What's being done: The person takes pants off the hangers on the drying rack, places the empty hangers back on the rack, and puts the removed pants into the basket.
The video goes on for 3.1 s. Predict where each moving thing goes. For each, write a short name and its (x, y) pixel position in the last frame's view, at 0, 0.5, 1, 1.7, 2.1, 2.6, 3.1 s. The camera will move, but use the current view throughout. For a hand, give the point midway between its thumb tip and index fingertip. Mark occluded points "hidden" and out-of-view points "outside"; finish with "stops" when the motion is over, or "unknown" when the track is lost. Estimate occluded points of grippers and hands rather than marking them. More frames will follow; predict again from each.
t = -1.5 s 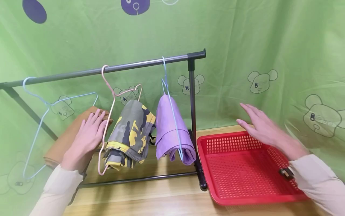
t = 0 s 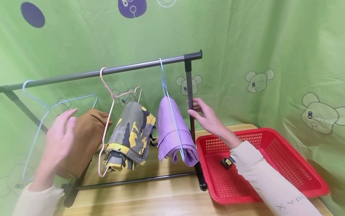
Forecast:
left hand: (85, 113) (63, 110) (49, 115) (57, 124) (57, 120) (59, 119) unknown

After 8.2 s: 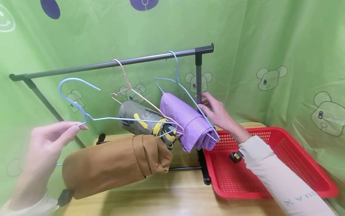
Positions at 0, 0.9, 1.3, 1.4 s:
brown rolled pants: hidden (135, 169) (145, 173) (151, 175)
light blue wire hanger: hidden (119, 130) (133, 133) (138, 133)

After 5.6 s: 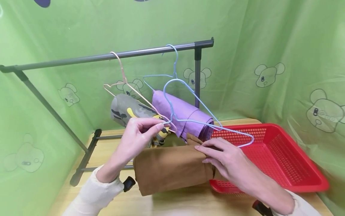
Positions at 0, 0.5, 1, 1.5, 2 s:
brown rolled pants: (177, 167) (182, 168) (186, 170) (189, 170) (186, 171)
light blue wire hanger: (177, 125) (175, 124) (171, 126) (170, 129) (167, 127)
left hand: (174, 125) (168, 130) (161, 136) (161, 139) (160, 136)
right hand: (207, 153) (215, 150) (221, 150) (225, 147) (220, 146)

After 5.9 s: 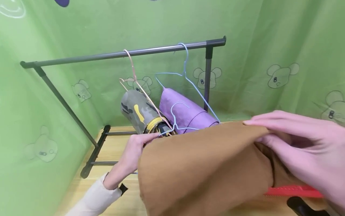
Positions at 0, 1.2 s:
brown rolled pants: (213, 169) (205, 151)
right hand: (268, 131) (247, 110)

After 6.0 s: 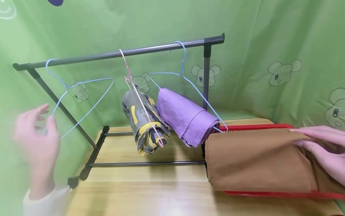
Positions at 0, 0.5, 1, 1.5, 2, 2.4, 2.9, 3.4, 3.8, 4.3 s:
brown rolled pants: (271, 161) (268, 161) (266, 163) (264, 164) (265, 167) (266, 166) (271, 163) (280, 159) (279, 151) (273, 149)
left hand: (63, 109) (108, 124) (143, 137) (202, 155) (227, 162) (230, 158) (234, 152) (249, 147) (251, 143) (248, 141)
right hand: (302, 133) (297, 133) (296, 136) (297, 138) (297, 141) (295, 140) (298, 134) (293, 141) (294, 138) (289, 139)

